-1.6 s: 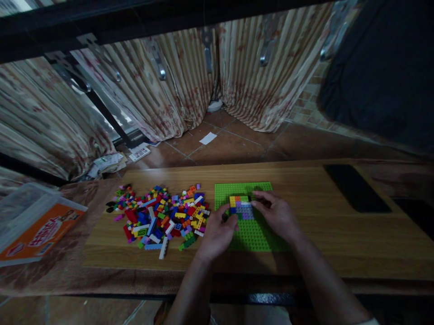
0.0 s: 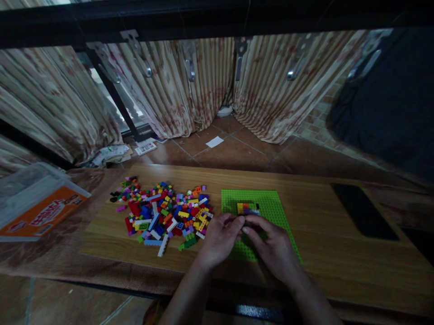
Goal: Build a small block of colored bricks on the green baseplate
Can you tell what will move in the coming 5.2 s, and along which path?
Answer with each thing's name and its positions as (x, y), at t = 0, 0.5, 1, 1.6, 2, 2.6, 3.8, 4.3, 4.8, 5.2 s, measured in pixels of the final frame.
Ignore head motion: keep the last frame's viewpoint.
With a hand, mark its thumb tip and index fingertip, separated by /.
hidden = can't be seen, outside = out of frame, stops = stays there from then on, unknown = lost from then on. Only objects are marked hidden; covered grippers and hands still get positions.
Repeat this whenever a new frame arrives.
dark green brick: (249, 218) (262, 213) (253, 210) (254, 211) (253, 211) hidden hidden (254, 214) stops
dark green brick: (191, 243) (191, 243) (191, 243) (191, 243) (191, 243) (191, 243) (191, 243) (191, 243) (202, 236) (264, 213)
left hand: (246, 218)/(245, 229) (239, 214)/(240, 220) (239, 218)/(237, 213) (240, 219)/(238, 214) (240, 219)/(238, 214) (241, 220)/(239, 215) (268, 250)/(272, 241) unknown
right hand: (245, 230)/(241, 222) (265, 217)/(263, 211) (260, 213)/(258, 207) (255, 213)/(252, 210) (260, 211)/(257, 207) (251, 206)/(256, 204) (246, 220)/(244, 216) (199, 248)/(192, 242) (205, 238)/(201, 230) (266, 215)/(267, 210)

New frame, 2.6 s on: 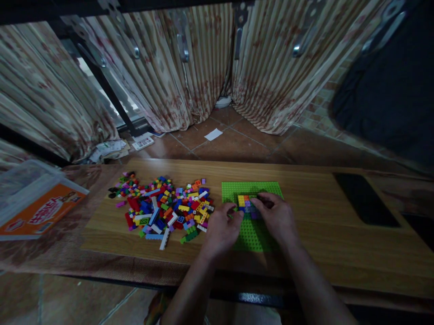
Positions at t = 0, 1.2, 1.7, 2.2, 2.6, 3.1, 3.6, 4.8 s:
dark green brick: (192, 235) (192, 235) (192, 235) (203, 229) (265, 204) (260, 211) (247, 212) (243, 213)
left hand: (242, 212)/(240, 207) (271, 241)/(274, 233) unknown
right hand: (252, 198)/(257, 196) (248, 212)/(246, 208) (200, 241)/(194, 235) (206, 231)/(202, 223) (268, 207)/(269, 201) (268, 212)/(267, 211) (254, 214)/(250, 211) (252, 214)/(251, 213)

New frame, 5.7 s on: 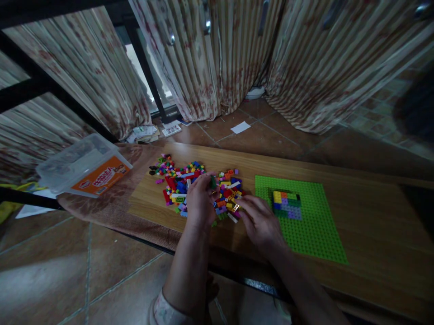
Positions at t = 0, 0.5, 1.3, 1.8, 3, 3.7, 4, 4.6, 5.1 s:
dark green brick: (213, 183) hidden hidden hidden hidden hidden hidden hidden (273, 205)
long yellow brick: (235, 208) (242, 204) (269, 208) (294, 206) stops
left hand: (211, 175)/(214, 174) (224, 179)/(225, 183) (263, 204)/(266, 211) (288, 219)/(288, 208) (295, 223)/(290, 207) (293, 222)/(286, 204) (284, 214)/(280, 201) (263, 202)/(265, 192) (270, 208)/(269, 195)
right hand: (242, 211)/(233, 202) (251, 202)/(248, 201) (275, 212)/(269, 209) (303, 208)/(298, 207) (299, 201)/(298, 202) (297, 201)/(297, 203) (299, 197)/(298, 200) (289, 199)/(294, 198) (307, 196)/(300, 199)

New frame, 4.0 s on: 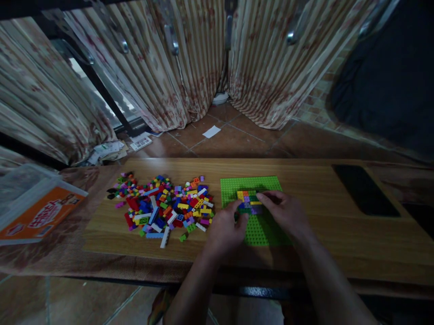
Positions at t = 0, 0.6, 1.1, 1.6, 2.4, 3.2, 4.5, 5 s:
left hand: (246, 214)/(243, 201) (226, 207)/(228, 196) (235, 211)/(233, 198) (242, 209)/(245, 201) (240, 205)/(238, 196) (241, 205)/(237, 194) (219, 195)/(220, 189) (179, 185)/(177, 182)
right hand: (258, 194)/(260, 196) (250, 198)/(257, 195) (264, 192)/(261, 195) (262, 195)/(260, 195) (260, 196)/(258, 195) (249, 198)/(257, 194) (257, 195)/(260, 194) (274, 188)/(273, 186)

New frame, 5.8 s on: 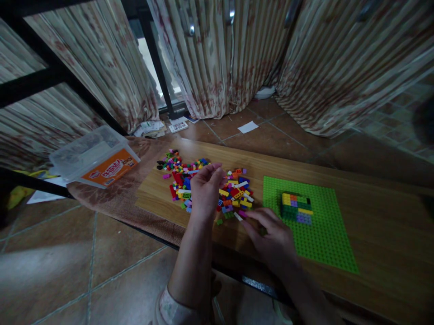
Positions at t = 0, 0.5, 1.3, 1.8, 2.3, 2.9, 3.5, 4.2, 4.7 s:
narrow white brick: (238, 217) (245, 218) (319, 211) (325, 209) (312, 211) (302, 208) stops
left hand: (224, 169)/(223, 166) (234, 172)/(231, 170) (300, 212)/(306, 206) (311, 211)/(316, 213) (290, 188)/(291, 185) (290, 200)/(285, 199) (297, 202)/(283, 194) (294, 203)/(279, 193) (280, 190)/(279, 189)
right hand: (245, 221)/(243, 215) (252, 220)/(248, 223) (328, 214)/(323, 216) (336, 213)/(329, 216) (325, 214)/(317, 216) (311, 209)/(307, 207) (311, 205)/(307, 206) (304, 205)/(303, 208) (339, 197)/(322, 201)

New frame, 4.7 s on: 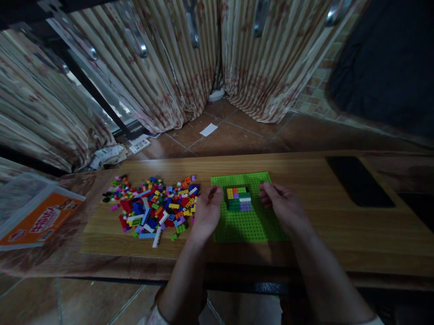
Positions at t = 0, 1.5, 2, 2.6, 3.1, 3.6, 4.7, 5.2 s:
left hand: (221, 190)/(223, 189) (240, 201)/(243, 201) (229, 199)/(225, 192) (238, 202)/(228, 192) (239, 201)/(229, 192) (226, 200)/(224, 192) (230, 201)/(232, 191) (230, 207)/(239, 198)
right hand: (265, 182)/(259, 188) (249, 212)/(247, 205) (249, 203)/(248, 201) (247, 201)/(248, 201) (247, 201)/(248, 202) (259, 192)/(257, 196) (263, 198)/(265, 195) unknown

